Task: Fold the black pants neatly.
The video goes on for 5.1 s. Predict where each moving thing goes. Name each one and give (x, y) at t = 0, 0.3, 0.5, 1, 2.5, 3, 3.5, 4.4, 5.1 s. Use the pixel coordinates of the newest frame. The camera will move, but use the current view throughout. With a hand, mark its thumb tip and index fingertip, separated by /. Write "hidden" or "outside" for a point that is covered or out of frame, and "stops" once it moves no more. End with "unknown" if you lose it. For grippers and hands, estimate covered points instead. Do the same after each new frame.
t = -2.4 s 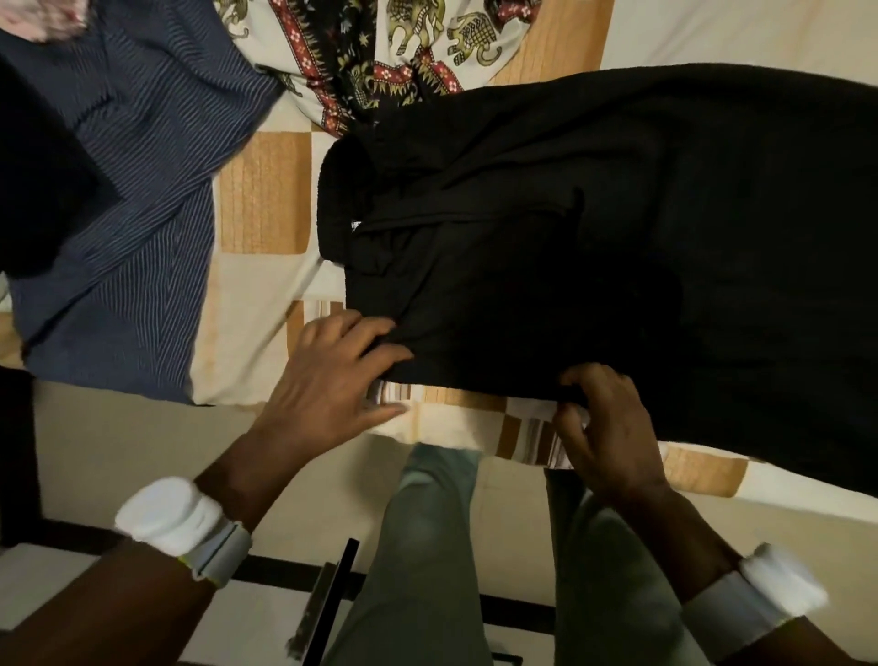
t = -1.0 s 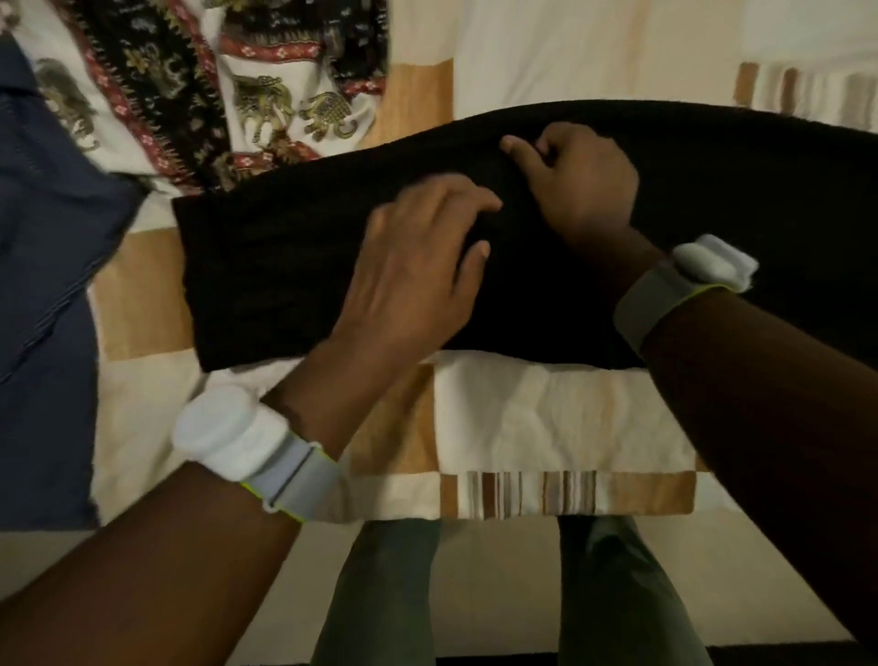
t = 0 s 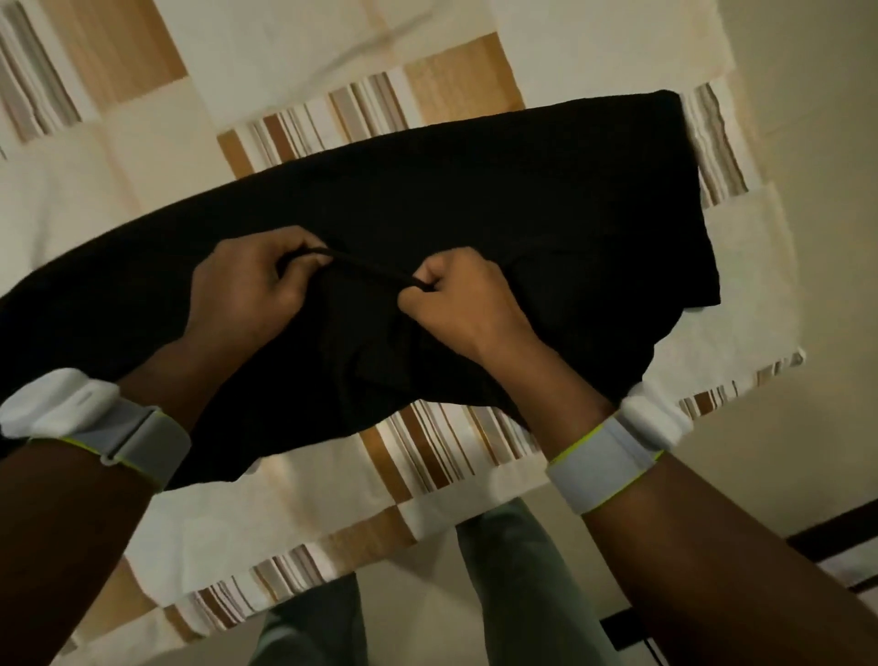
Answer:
black pants: (329, 309) (346, 291) (355, 283) (356, 277) (398, 227) (251, 306) (256, 311) (100, 346) (160, 309)
left hand: (318, 251)/(334, 245) (288, 214)/(297, 213) (290, 197)/(293, 199) (288, 155)/(284, 171) (587, 264)/(578, 188) (398, 301)/(375, 230) (204, 366)/(181, 316) outside outside
right hand: (406, 292)/(414, 303) (520, 276)/(526, 287) (641, 223)/(632, 230) (717, 105)/(703, 112) (750, 253)/(733, 270) (601, 187)/(618, 213) (350, 268)/(350, 217) outside outside

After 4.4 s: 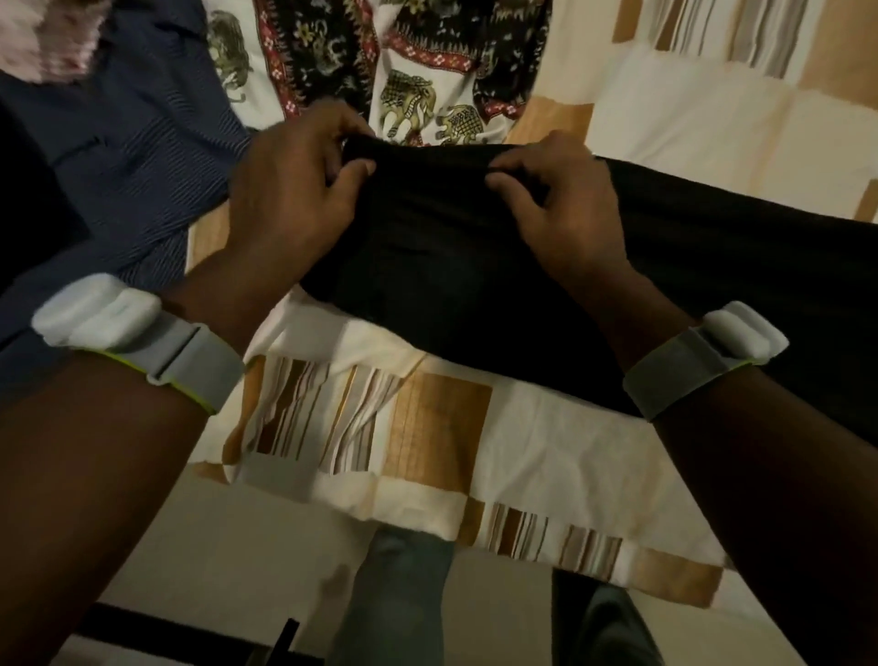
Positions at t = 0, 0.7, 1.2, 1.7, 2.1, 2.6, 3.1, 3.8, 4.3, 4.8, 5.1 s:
black pants: (658, 261) (653, 251) (756, 335) (756, 335) (756, 335) (831, 331) (773, 303) (689, 307) (677, 298) (636, 287) (631, 298)
left hand: (371, 158)/(364, 137) (357, 232)/(342, 215) (618, 301)/(632, 257) (864, 323)/outside outside outside outside (829, 411)/(844, 361) (837, 345)/(816, 335) (635, 272)/(634, 259) (603, 279)/(593, 247)
right hand: (494, 171)/(493, 164) (470, 162)/(487, 164) (714, 256)/(723, 224) (782, 498)/(775, 474) outside outside outside outside outside (671, 337)/(706, 272) (682, 330)/(720, 279)

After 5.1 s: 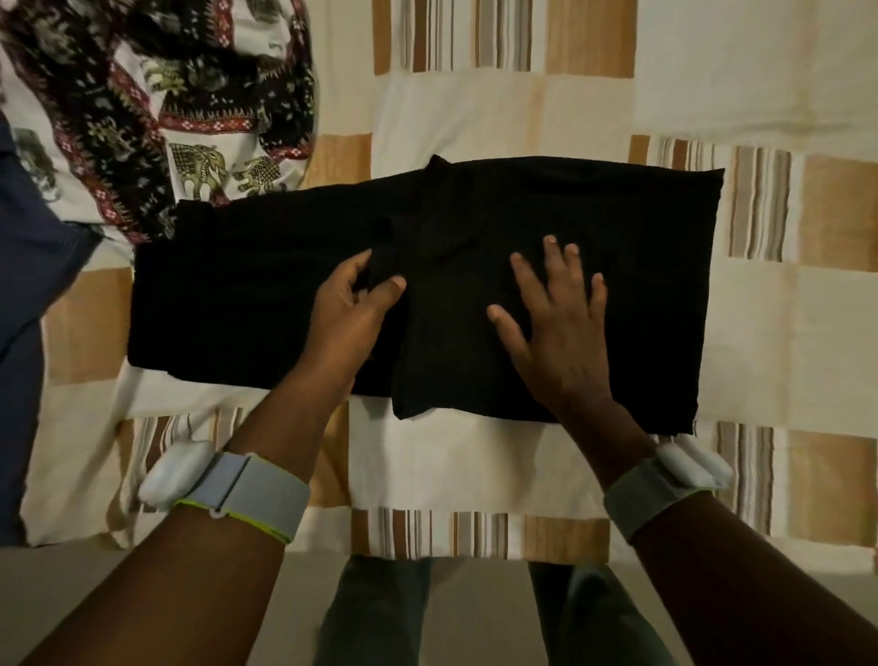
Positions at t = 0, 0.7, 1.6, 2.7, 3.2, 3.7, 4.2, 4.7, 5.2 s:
black pants: (439, 288) (438, 273) (659, 322) (457, 305) (457, 323) (484, 323) outside outside outside
left hand: (403, 279)/(394, 252) (552, 295)/(559, 233) (771, 336)/(720, 270) (325, 261)/(303, 234) (387, 344)/(365, 282) (452, 306)/(404, 280) outside/(859, 180) outside/(816, 175) (601, 263)/(609, 248)
right hand: (497, 306)/(525, 252) (629, 281)/(672, 238) outside (385, 309)/(384, 296) (544, 285)/(582, 242) (553, 336)/(566, 328) outside outside (796, 346)/(825, 316)

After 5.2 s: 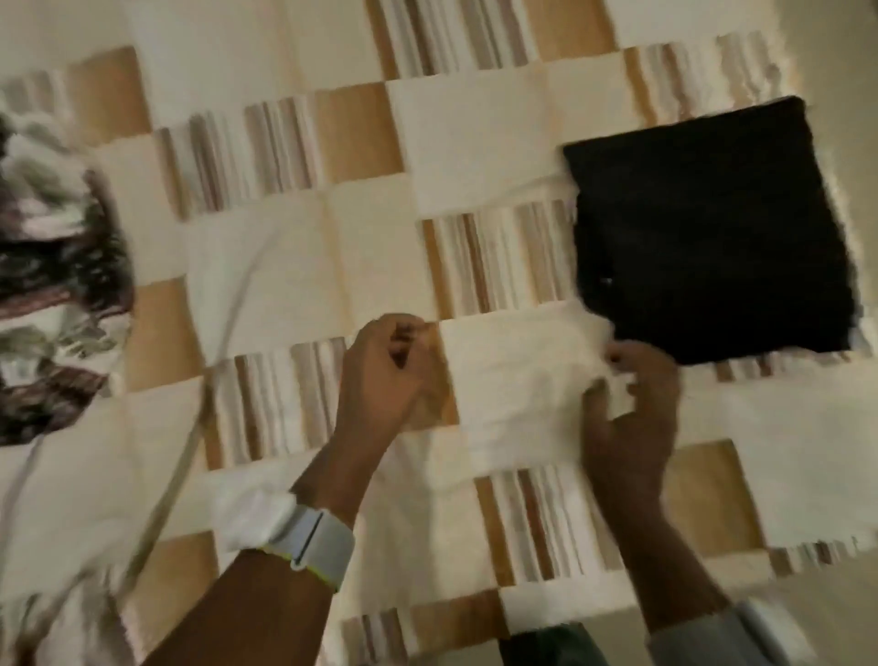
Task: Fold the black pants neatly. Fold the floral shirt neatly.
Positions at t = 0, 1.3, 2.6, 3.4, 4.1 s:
elephant-print pants: (55, 275) (174, 461) outside outside outside
left hand: (419, 342)/(423, 326) outside unknown
right hand: (600, 382)/(616, 349) outside unknown

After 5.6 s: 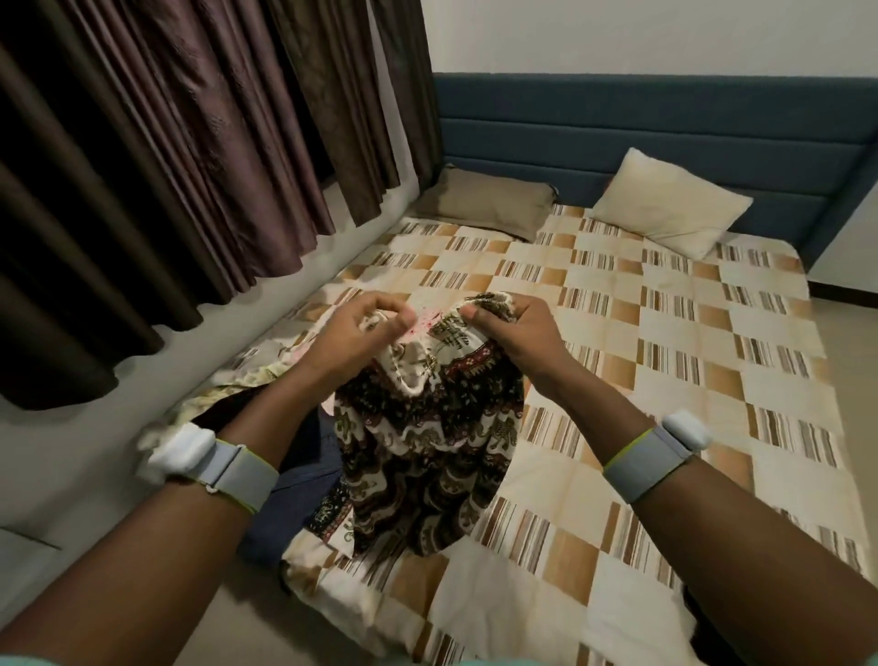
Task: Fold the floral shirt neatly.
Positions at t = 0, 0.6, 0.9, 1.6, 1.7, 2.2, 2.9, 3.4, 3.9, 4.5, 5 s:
elephant-print pants: (428, 426) (453, 398) (436, 390) (503, 500) (521, 529) (521, 590) (504, 531) (511, 503) (527, 527) (515, 561) (522, 569)
left hand: (415, 317)/(409, 311) (545, 262)/(531, 273) (461, 223)/(459, 230) (409, 405)/(413, 408) (422, 441)/(425, 444) (422, 493)/(423, 496) (442, 457)/(439, 455) (455, 431)/(444, 430) (427, 501)/(418, 514) (374, 538)/(374, 518) (567, 570)/(584, 564)
right hand: (465, 312)/(470, 326) (440, 473)/(435, 413) (431, 513)/(428, 473) outside outside (531, 572)/(555, 559) (527, 504)/(528, 513) (553, 443)/(558, 441) (446, 559)/(455, 545) (400, 583)/(400, 576) (610, 664)/(641, 654)

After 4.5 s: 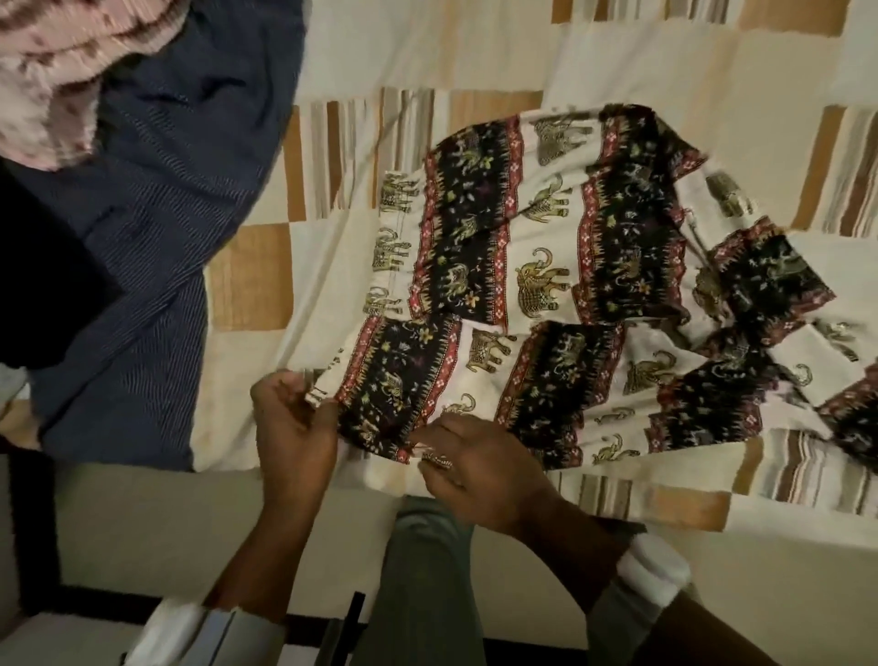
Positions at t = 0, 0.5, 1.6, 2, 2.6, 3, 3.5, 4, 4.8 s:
elephant-print pants: (604, 309) (641, 333) outside outside outside outside (842, 327) outside outside
left hand: (329, 399)/(306, 373) (772, 320)/(811, 292) outside (776, 127)/(743, 124) outside (736, 470)/(721, 401) (663, 480)/(657, 447) outside outside
right hand: (421, 461)/(413, 434) (825, 419)/outside outside outside outside outside outside outside outside

